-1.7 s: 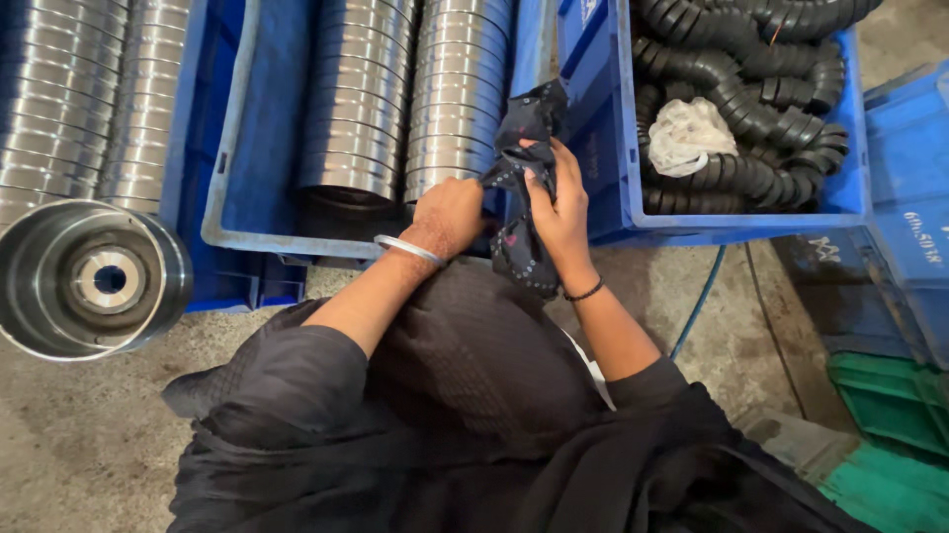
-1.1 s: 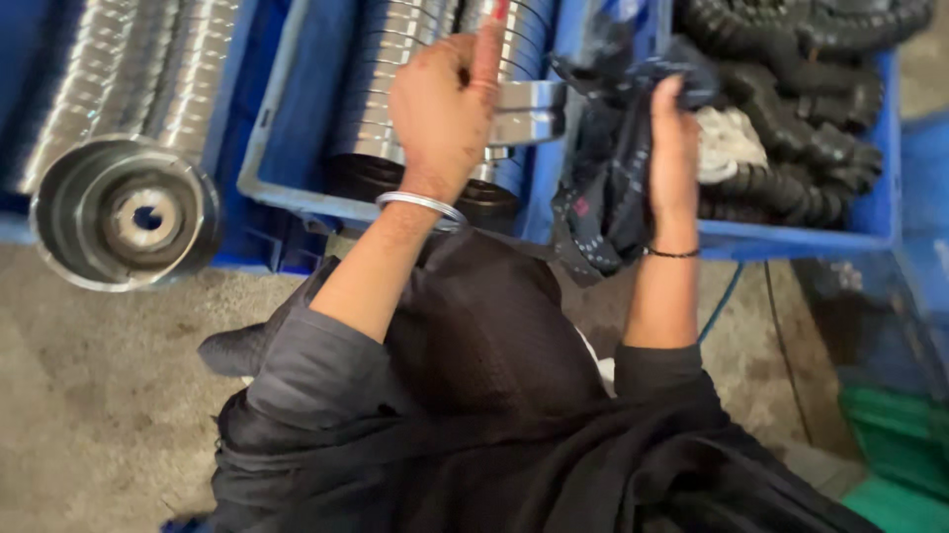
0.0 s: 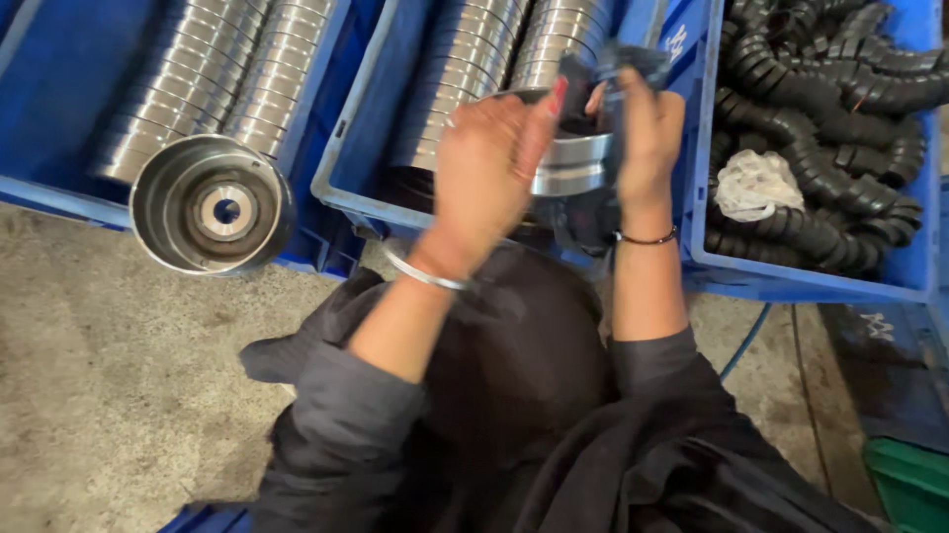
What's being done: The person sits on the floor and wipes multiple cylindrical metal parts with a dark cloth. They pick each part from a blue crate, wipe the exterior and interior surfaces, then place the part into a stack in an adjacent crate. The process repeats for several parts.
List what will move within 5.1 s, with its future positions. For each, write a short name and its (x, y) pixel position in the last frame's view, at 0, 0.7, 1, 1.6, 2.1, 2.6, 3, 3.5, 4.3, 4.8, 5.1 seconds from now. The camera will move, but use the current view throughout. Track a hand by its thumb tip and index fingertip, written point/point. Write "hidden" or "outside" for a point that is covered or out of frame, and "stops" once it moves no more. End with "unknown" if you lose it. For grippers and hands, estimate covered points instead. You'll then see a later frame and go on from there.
dark dotted cloth: (601, 155) (605, 209) (604, 135) (581, 152) (577, 260) (551, 255) (560, 265) (550, 252) (573, 181) (507, 168) (521, 145)
shiny steel drum: (546, 145) (569, 131) (520, 144) (522, 152) (565, 175) (543, 140) (566, 140) (561, 136) (522, 144) (514, 128) (504, 104)
left hand: (551, 103)/(544, 108) (444, 95)/(487, 63) (441, 114)/(512, 87) (473, 66)/(540, 54) (608, 167)/(587, 95) (490, 84)/(494, 17) (525, 90)/outside (520, 113)/(461, 3) (465, 88)/outside (451, 67)/(486, 5) (455, 65)/(489, 13)
right hand: (610, 81)/(586, 98) (631, 131)/(585, 150) (656, 163)/(595, 157) (553, 212)/(528, 149) (522, 214)/(521, 157) (513, 203)/(503, 149) (527, 210)/(520, 170) (536, 191)/(518, 176) (576, 225)/(593, 159) (491, 250)/(495, 163) (476, 240)/(542, 122)

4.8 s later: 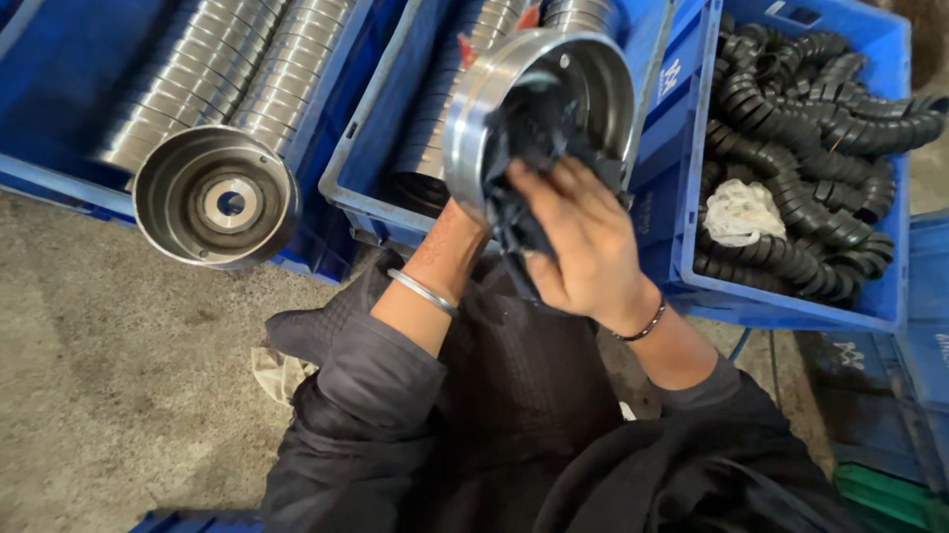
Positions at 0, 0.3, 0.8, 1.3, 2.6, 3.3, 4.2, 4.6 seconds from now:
dark dotted cloth: (534, 163) (549, 142) (544, 177) (574, 208) (553, 184) (301, 140) (422, 162) (657, 170)
shiny steel drum: (538, 126) (529, 102) (535, 107) (574, 135) (488, 111) (211, 143) (215, 147) (221, 138)
left hand: (483, 61)/(517, 3) (485, 59)/(519, 11) (506, 65)/(545, 18) (574, 119)/(567, 21) (483, 79)/(450, 13) (65, 148)/(147, 129) (147, 159)/(135, 143) (150, 150)/(143, 144)
right hand: (513, 245)/(522, 158) (498, 234)/(570, 120) (506, 228)/(558, 152) (575, 171)/(606, 95) (541, 84)/(515, 61) (267, 221)/(202, 186) (464, 151)/(459, 112) (645, 140)/(661, 114)

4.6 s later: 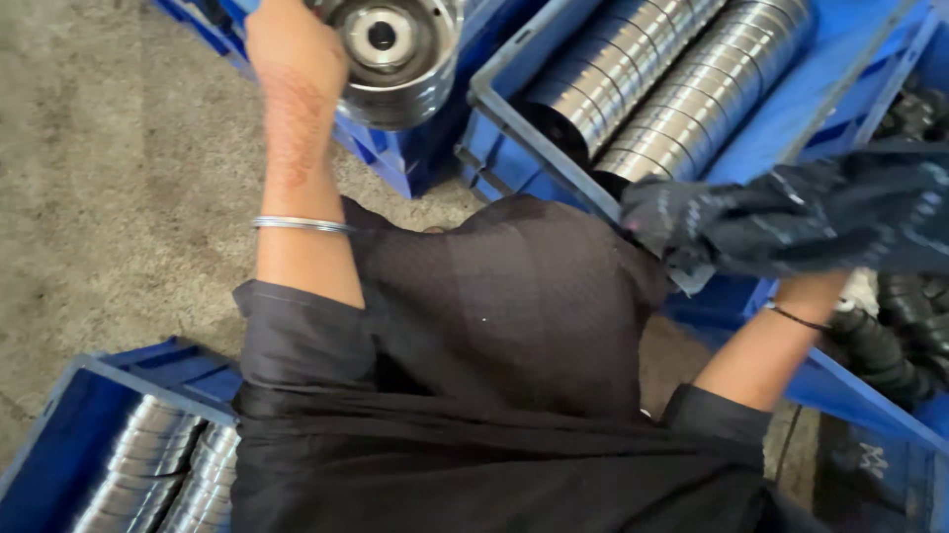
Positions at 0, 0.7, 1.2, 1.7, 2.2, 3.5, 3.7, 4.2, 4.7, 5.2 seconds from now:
dark dotted cloth: (801, 215) (678, 202) (642, 249) (627, 131) (926, 286) (865, 299) (897, 279) (802, 258) (801, 217) (853, 270)
shiny steel drum: (385, 33) (353, 73) stops
shiny steel drum: (635, 170) (635, 170) (635, 170) (635, 170) (635, 170) (664, 206) (750, 190) (776, 174) (782, 260) (766, 218)
left hand: (315, 22)/(310, 14) (345, 304)/(330, 287) (375, 272)/(366, 264) (369, 274)/(365, 268) (672, 210)/(650, 221) (671, 187)/(655, 185) (732, 163)/(726, 153) (822, 181)/(799, 168) (767, 135)/(734, 181) (801, 216)/(770, 216)
right hand: (803, 180)/(831, 159) (707, 211)/(705, 186) (681, 278)/(674, 242) (653, 132)/(684, 131) outside outside outside (829, 183)/(811, 171) (857, 196)/(826, 240) (865, 178)/(818, 161)

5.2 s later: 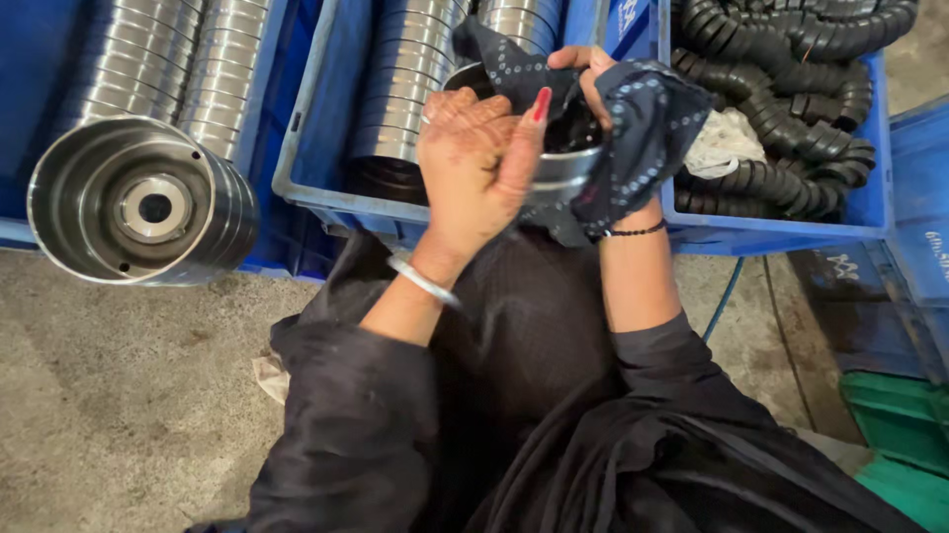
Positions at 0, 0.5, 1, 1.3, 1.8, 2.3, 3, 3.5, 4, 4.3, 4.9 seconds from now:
dark dotted cloth: (630, 133) (583, 185) (629, 197) (567, 230) (581, 232) (601, 215) (556, 134) (585, 236) (575, 214) (612, 251) (585, 201)
shiny steel drum: (526, 133) (536, 89) (564, 86) (594, 113) (596, 120) (566, 105) (495, 89) (587, 101) (540, 123) (559, 141) (528, 105)
left hand: (533, 122)/(521, 132) (425, 94)/(431, 60) (561, 105)/(538, 141) (598, 149)/(550, 137) (535, 86)/(561, 30) (495, 71)/(491, 15) (521, 79)/outside (616, 156)/(572, 21) (519, 40)/(521, 14) (558, 136)/(559, 39) (487, 48)/outside
right hand: (591, 56)/(553, 61) (595, 86)/(564, 73) (553, 141)/(545, 116) (566, 100)/(557, 72) (562, 113)/(562, 73) (555, 127)/(566, 70) (504, 178)/(501, 106) (553, 154)/(549, 119) (505, 198)/(526, 138) (525, 176)/(548, 121) (512, 190)/(517, 134)

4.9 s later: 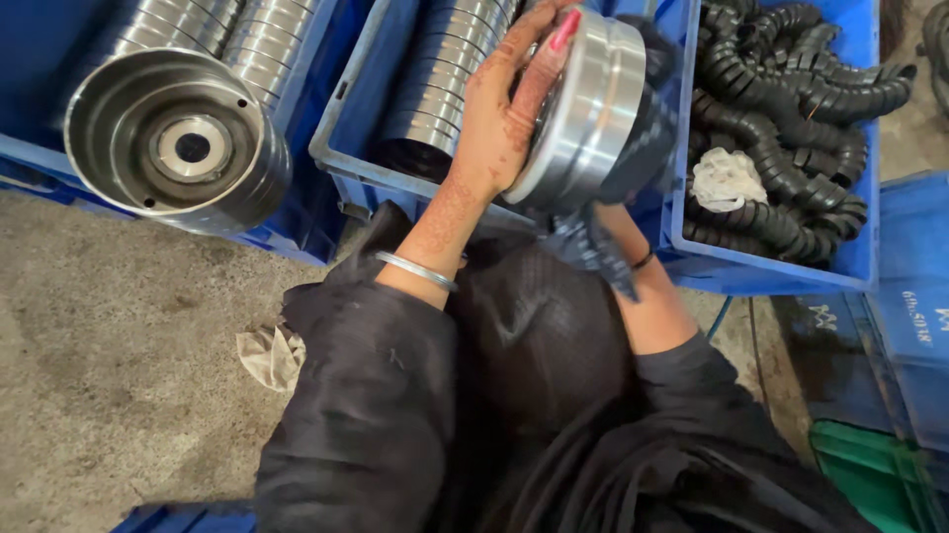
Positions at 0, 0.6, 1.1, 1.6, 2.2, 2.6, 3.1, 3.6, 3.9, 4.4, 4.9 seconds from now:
dark dotted cloth: (608, 215) (601, 121) (580, 157) (532, 182) (507, 205) (496, 221) (593, 232) (523, 249) (618, 192) (517, 217) (493, 210)
shiny steel drum: (578, 111) (532, 107) (501, 76) (501, 68) (501, 89) (518, 100) (569, 138) (541, 121) (559, 146) (526, 107) (506, 99)
left hand: (559, 49)/(557, 4) (532, 99)/(538, 44) (444, 43)/(484, 7) (518, 88)/(486, 32) (500, 80)/(499, 64) (512, 59)/(513, 27) (576, 98)/(586, 36) (513, 48)/(545, 45) (586, 114)/(593, 52) (493, 34)/(513, 11) (453, 9)/outside
right hand: (538, 195)/(552, 142) (541, 173)/(552, 117) (566, 182)/(553, 157) (550, 206)/(550, 143) (506, 205)/(533, 143) (495, 213)/(558, 131) (563, 188)/(569, 157) (523, 229)/(525, 176) (597, 156)/(612, 125) (512, 201)/(520, 150) (506, 205)/(507, 184)

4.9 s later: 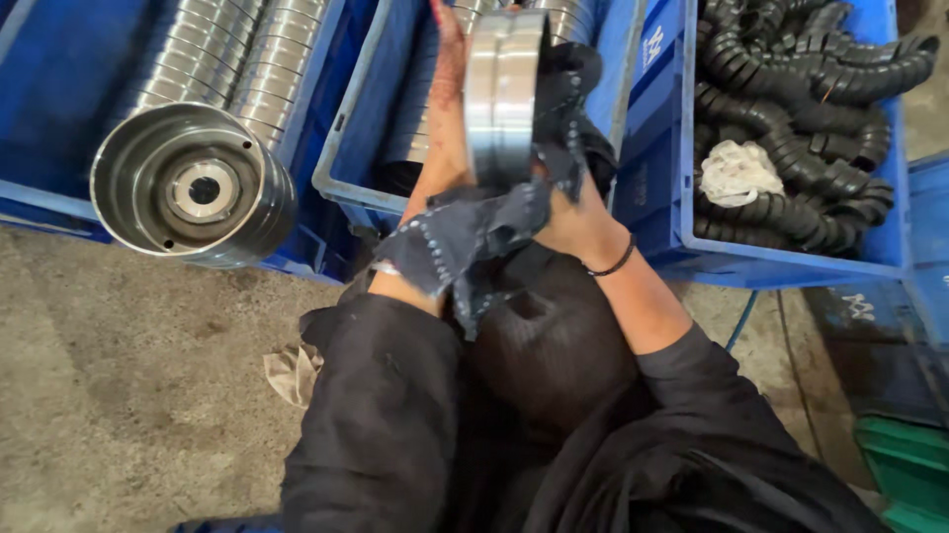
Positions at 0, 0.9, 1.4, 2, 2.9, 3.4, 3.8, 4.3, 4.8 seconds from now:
dark dotted cloth: (497, 215) (608, 187) (616, 141) (608, 139) (563, 138) (594, 120) (589, 124) (580, 135) (586, 126)
shiny steel drum: (504, 101) (499, 130) (297, 99) (132, 127) (151, 155) stops
shiny steel drum: (397, 175) (397, 175) (397, 175) (397, 175) (397, 175) (447, 165) (449, 166) (432, 120) (528, 88)
left hand: (434, 24)/(514, 1) (416, 41)/(454, 48) (237, 94)/(216, 114) (246, 179)/(191, 210) (453, 90)/(436, 86) (419, 146)/(410, 146) (426, 148)/(420, 150) (411, 82)/(403, 102) (452, 33)/(450, 70)
right hand: (509, 208)/(508, 188) (590, 139)/(571, 123) (578, 108)/(566, 91) (586, 157)/(587, 141) (576, 152)/(597, 128) (581, 146)/(609, 121) (578, 144)/(604, 122) (564, 147)/(614, 123) (584, 55)/(627, 13)

